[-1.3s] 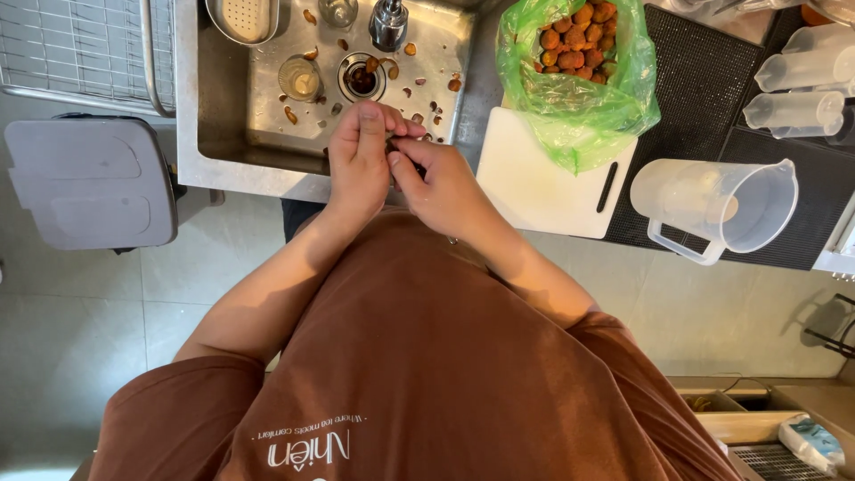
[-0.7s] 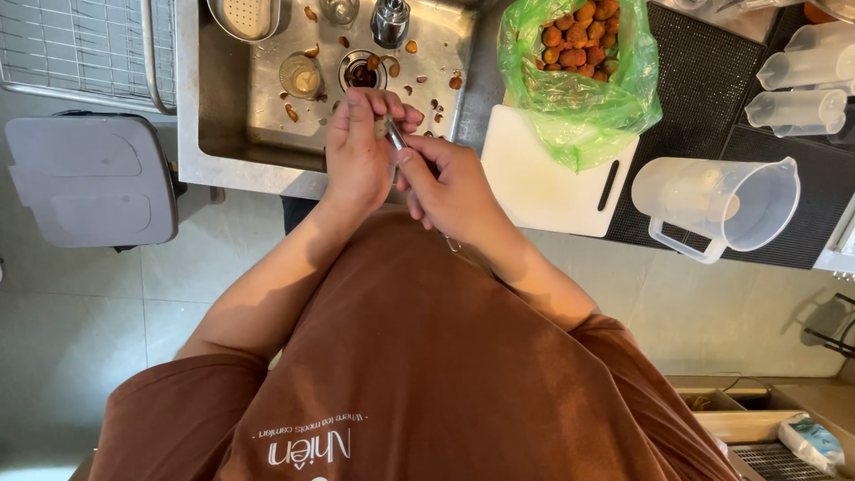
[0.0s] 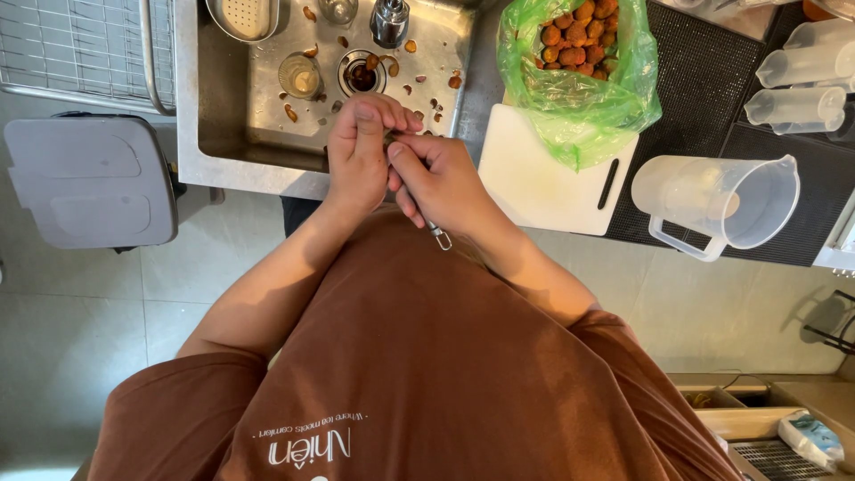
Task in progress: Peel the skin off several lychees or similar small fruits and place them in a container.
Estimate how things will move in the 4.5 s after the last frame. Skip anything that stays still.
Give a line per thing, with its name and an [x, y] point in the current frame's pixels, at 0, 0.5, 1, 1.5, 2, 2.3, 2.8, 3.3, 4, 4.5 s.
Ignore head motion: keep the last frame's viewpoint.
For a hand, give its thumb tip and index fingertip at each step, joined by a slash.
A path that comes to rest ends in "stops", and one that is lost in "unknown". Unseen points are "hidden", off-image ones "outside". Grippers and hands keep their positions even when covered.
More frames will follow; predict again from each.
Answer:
metal pitting tool with loop handle: [415, 191] [427, 163] [423, 172] [424, 182] [418, 181] [420, 184] [419, 177] [422, 184] [437, 173] [424, 172]
left hand: [366, 105]/[387, 122] [376, 103]/[405, 95] [371, 101]/[395, 102] [371, 102]/[395, 104] [367, 99]/[391, 105] [365, 97]/[388, 100] [347, 91]/[378, 92] [364, 101]/[388, 100] [369, 102]/[398, 86] [376, 100]/[400, 103]
right hand: [395, 146]/[395, 177] [403, 149]/[409, 133] [399, 145]/[397, 134] [402, 141]/[399, 161] [396, 142]/[389, 156] [397, 147]/[394, 169] [399, 146]/[386, 143] [401, 134]/[399, 164] [416, 132]/[399, 142] [399, 144]/[400, 132]

